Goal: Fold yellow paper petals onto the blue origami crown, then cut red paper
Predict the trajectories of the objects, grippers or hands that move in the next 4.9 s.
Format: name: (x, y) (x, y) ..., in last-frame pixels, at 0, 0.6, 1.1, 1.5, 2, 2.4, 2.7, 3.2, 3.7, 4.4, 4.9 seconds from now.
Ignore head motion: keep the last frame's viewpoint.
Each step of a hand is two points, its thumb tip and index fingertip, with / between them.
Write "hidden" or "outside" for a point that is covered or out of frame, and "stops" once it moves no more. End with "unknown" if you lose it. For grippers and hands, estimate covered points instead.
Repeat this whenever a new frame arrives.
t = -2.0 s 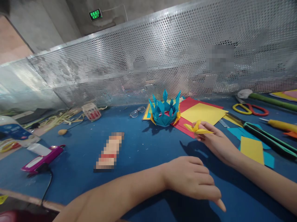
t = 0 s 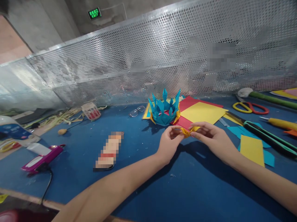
left hand: (184, 135)/(182, 129) (187, 130)/(182, 134) (191, 135)/(184, 137) (192, 132)/(184, 137) (189, 130)/(187, 136) (193, 136)/(188, 134) (191, 135)/(186, 136) (191, 134)/(186, 136) (191, 133)/(186, 135) (193, 141)/(184, 136) (190, 135)/(185, 136)
right hand: (190, 129)/(188, 127) (187, 134)/(186, 133) (190, 130)/(189, 132) (195, 129)/(197, 131) (190, 137)/(186, 136) (188, 133)/(188, 134) (186, 135)/(186, 137) (187, 135)/(186, 135) (187, 134)/(187, 134) (189, 136)/(188, 136) (192, 135)/(190, 135)

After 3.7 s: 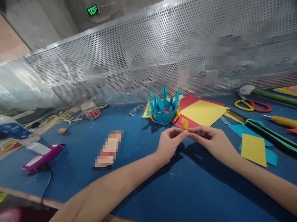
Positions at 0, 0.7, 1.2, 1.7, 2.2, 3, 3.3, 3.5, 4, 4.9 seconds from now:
folded yellow origami petal: (186, 126) (185, 129) (186, 127) (187, 128) (185, 127) (185, 127) (184, 127) (184, 125) (183, 133) (184, 136)
left hand: (191, 131)/(185, 134) (194, 139)/(184, 135) (190, 133)/(185, 135) (191, 132)/(186, 132) (192, 133)/(187, 135) (194, 134)/(186, 135) (192, 133)/(185, 136) (190, 130)/(187, 132) (189, 135)/(184, 147) (192, 138)/(185, 147)
right hand: (187, 133)/(187, 133) (189, 134)/(188, 135) (192, 134)/(190, 134) (193, 135)/(187, 132) (193, 134)/(190, 135) (194, 135)/(190, 135) (194, 136)/(188, 136) (194, 134)/(185, 135) (189, 140)/(188, 143) (190, 142)/(192, 142)

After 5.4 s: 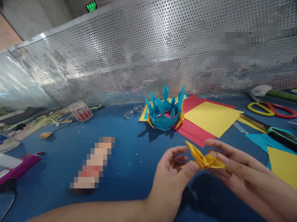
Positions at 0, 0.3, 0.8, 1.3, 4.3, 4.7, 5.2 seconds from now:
folded yellow origami petal: (203, 160) (204, 160) (206, 161) (206, 167) (205, 163) (202, 162) (197, 156)
left hand: (203, 161)/(187, 151) (209, 164)/(194, 165) (224, 180)/(193, 165) (226, 180)/(191, 164) (214, 169)/(199, 166) (209, 166)/(196, 168) (198, 160)/(194, 168)
right hand: (220, 154)/(206, 141) (223, 145)/(211, 142) (201, 163)/(197, 146) (196, 172)/(200, 170) (204, 161)/(202, 159) (203, 159)/(196, 148) (201, 167)/(202, 166)

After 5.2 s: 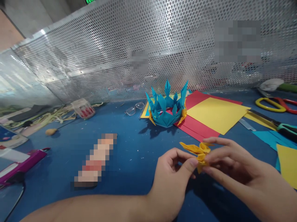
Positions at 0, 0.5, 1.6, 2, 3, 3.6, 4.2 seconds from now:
folded yellow origami petal: (199, 153) (197, 156) (201, 159) (201, 158) (203, 158) (203, 160) (205, 162)
left hand: (201, 158)/(195, 165) (201, 159)/(196, 166) (201, 161)/(199, 166) (199, 162)/(196, 168) (205, 164)/(198, 163) (206, 167)/(204, 173) (203, 163)/(203, 168)
right hand: (203, 165)/(205, 163) (204, 167)/(204, 169) (216, 163)/(206, 163) (212, 166)/(205, 164) (214, 162)/(210, 169) (212, 164)/(213, 170) (206, 162)/(206, 167)

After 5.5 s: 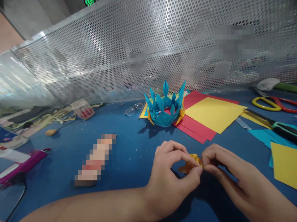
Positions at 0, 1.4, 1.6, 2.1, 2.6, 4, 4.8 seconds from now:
folded yellow origami petal: (193, 162) (198, 170) (194, 170) (193, 170) (195, 167) (196, 162) (200, 168)
left hand: (197, 167)/(200, 172) (205, 183)/(201, 174) (205, 181)/(197, 170) (206, 181)/(197, 168) (209, 178)/(201, 168) (197, 163)/(206, 159) (209, 169)/(204, 165)
right hand: (205, 160)/(208, 175) (207, 174)/(202, 175) (201, 169)/(196, 164) (207, 173)/(204, 174) (217, 172)/(214, 173) (211, 168)/(210, 169) (213, 167)/(210, 161)

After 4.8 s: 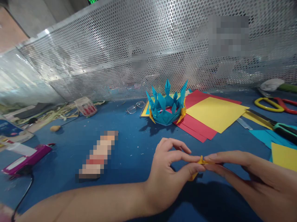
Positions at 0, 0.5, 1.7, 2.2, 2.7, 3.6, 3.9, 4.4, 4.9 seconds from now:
folded yellow origami petal: (200, 165) (199, 160) (198, 165) (193, 152) (194, 153) (197, 155) (189, 151) (194, 152) (195, 154)
left hand: (209, 166)/(203, 162) (205, 166)/(206, 163) (204, 167)/(205, 163) (185, 143)/(184, 144) (181, 142)/(181, 143) (179, 154)/(181, 138) (202, 164)/(195, 148) (200, 159)/(197, 153) (197, 156)/(196, 158)
right hand: (212, 164)/(209, 158) (213, 162)/(225, 169) (213, 161)/(235, 173) (199, 157)/(199, 148) (205, 161)/(205, 154) (207, 153)/(209, 152) (203, 160)/(198, 155) (207, 164)/(203, 162) unknown

